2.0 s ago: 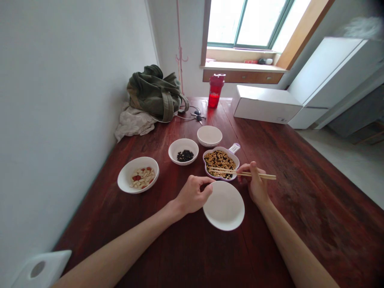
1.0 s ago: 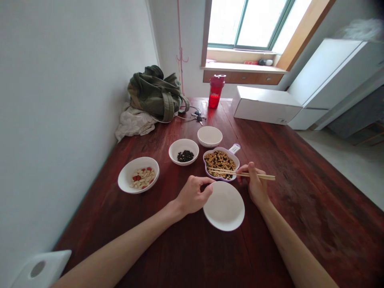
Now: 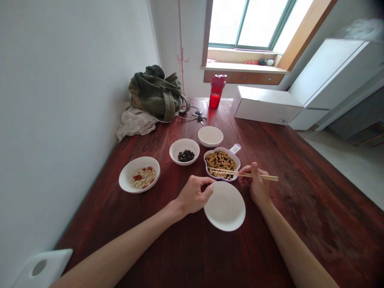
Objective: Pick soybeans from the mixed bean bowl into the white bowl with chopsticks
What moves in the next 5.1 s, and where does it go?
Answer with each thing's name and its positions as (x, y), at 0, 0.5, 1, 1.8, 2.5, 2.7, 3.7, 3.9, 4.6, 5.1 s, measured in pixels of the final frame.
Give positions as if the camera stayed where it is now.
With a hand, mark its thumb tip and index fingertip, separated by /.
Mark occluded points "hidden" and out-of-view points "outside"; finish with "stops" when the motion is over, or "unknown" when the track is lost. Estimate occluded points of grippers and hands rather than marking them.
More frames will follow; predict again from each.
pair of wooden chopsticks: (245, 174) (250, 172) (256, 173) (256, 176) (253, 175) (253, 176) (250, 175) (250, 175) (248, 174) (245, 175)
yellow soybean: hidden (217, 166) (213, 200) stops
right hand: (253, 164)/(240, 174) (265, 161)/(252, 173) (275, 162)/(259, 176) (265, 164)/(249, 176) (261, 165)/(248, 175) (260, 165)/(247, 175) (257, 165)/(245, 174) (256, 165)/(246, 174) (255, 165)/(244, 173) (252, 167)/(240, 175)

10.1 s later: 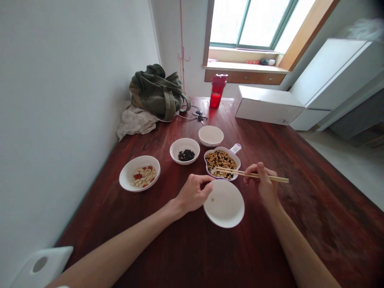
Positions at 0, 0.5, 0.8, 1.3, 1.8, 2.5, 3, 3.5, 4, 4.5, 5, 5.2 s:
pair of wooden chopsticks: (252, 174) (263, 173) (263, 174) (261, 174) (260, 173) (260, 173) (260, 173) (256, 173) (253, 173) stops
yellow soybean: (217, 169) (212, 207) stops
yellow soybean: hidden hidden hidden hidden hidden (224, 171) (227, 203) stops
right hand: (259, 164)/(247, 174) (281, 161)/(265, 176) (275, 162)/(258, 172) (272, 161)/(255, 171) (272, 161)/(255, 171) (278, 160)/(262, 173) (278, 160)/(261, 173) (268, 161)/(253, 171) (266, 161)/(250, 171) stops

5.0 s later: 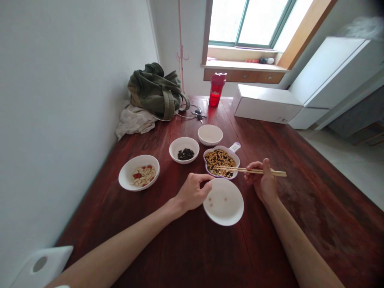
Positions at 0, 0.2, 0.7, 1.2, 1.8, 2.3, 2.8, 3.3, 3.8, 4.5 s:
pair of wooden chopsticks: (251, 170) (250, 171) (247, 171) (248, 172) (249, 173) (249, 173) (257, 176) (255, 173) stops
yellow soybean: hidden hidden hidden hidden hidden (215, 168) (218, 205) stops
right hand: (266, 159)/(250, 169) (264, 159)/(248, 170) (259, 161)/(246, 171) (260, 161)/(246, 171) (257, 164)/(244, 175) (259, 162)/(245, 173) (276, 159)/(262, 176) (272, 159)/(251, 172) (272, 160)/(251, 170) (274, 160)/(253, 173)

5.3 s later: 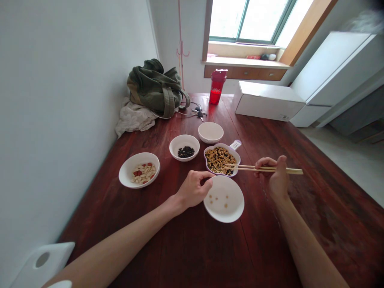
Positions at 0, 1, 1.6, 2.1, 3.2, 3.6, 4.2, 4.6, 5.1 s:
pair of wooden chopsticks: (263, 168) (263, 169) (258, 170) (259, 171) (259, 171) (258, 171) (268, 172) (267, 174) (271, 168)
right hand: (284, 156)/(260, 169) (285, 158)/(258, 169) (276, 158)/(252, 170) (273, 158)/(251, 171) (272, 161)/(251, 173) (270, 159)/(251, 173) (291, 157)/(268, 174) (289, 157)/(268, 176) (292, 156)/(268, 169)

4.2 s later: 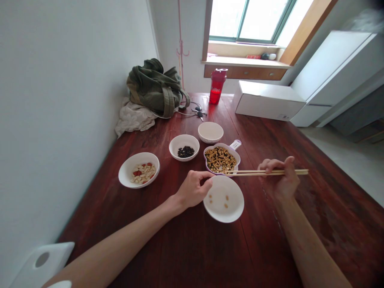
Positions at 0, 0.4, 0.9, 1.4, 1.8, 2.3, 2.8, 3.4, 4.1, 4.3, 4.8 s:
pair of wooden chopsticks: (268, 172) (267, 174) (271, 168) (261, 171) (257, 170) (256, 170) (256, 170) (262, 174) (256, 170) (254, 170) (258, 168)
yellow soybean: hidden hidden hidden hidden hidden hidden (220, 170) (224, 179) (220, 205) stops
right hand: (291, 157)/(267, 174) (289, 157)/(268, 176) (292, 155)/(267, 169) (280, 157)/(255, 170) (273, 156)/(252, 168) (270, 156)/(251, 169) (270, 157)/(251, 169) (285, 156)/(263, 173) (276, 157)/(252, 169) (272, 157)/(250, 169) (273, 156)/(252, 167)

